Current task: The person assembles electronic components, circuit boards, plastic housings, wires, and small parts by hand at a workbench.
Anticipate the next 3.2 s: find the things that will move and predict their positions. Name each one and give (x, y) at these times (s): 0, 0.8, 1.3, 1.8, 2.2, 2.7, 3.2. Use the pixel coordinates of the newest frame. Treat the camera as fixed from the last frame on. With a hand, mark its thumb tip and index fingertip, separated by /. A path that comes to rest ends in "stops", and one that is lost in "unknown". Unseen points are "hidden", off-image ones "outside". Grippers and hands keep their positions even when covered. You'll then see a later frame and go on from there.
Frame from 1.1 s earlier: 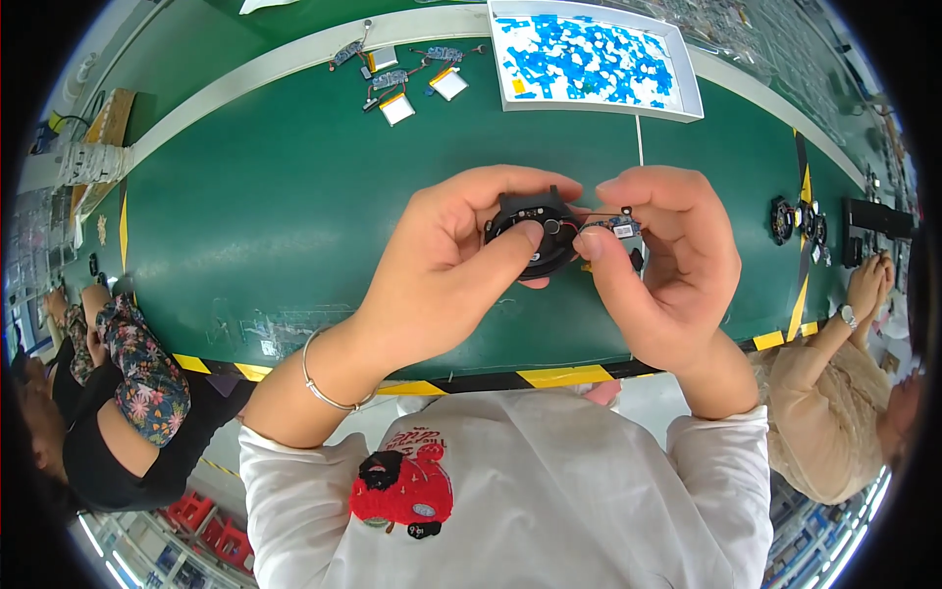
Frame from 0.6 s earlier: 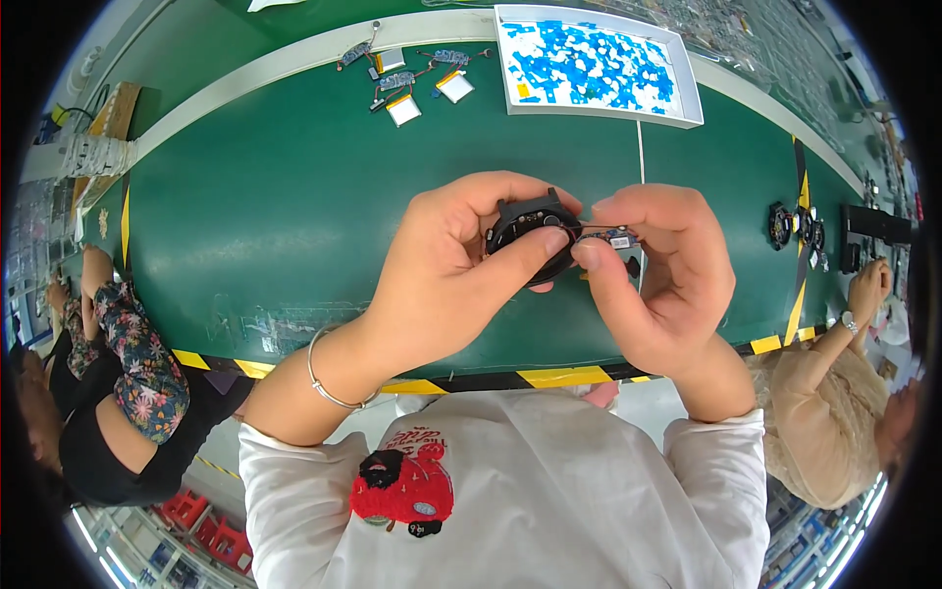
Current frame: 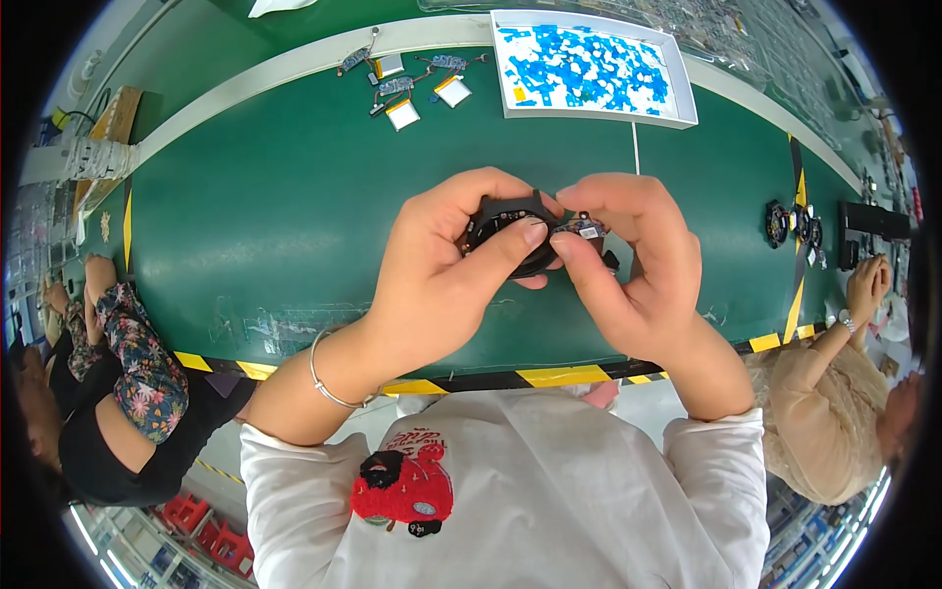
black round watch housing: (514, 236) (515, 227) (508, 243) (503, 260) (511, 263) (484, 252) (480, 251)
small blue circuit board with wired battery: (583, 228) (576, 194) (534, 218) (517, 187) (490, 193) (461, 176) (461, 175)
left hand: (538, 227)/(549, 214) (516, 213)/(540, 196) (559, 251)/(547, 234) (540, 218)/(552, 222) (522, 221)/(526, 208) (497, 195)/(506, 180) (501, 199)/(509, 190)
right hand: (569, 241)/(572, 195) (560, 220)/(549, 164) (581, 220)/(564, 193) (591, 223)/(581, 210) (562, 245)/(566, 234) (539, 224)/(538, 204) (561, 174)/(561, 157)

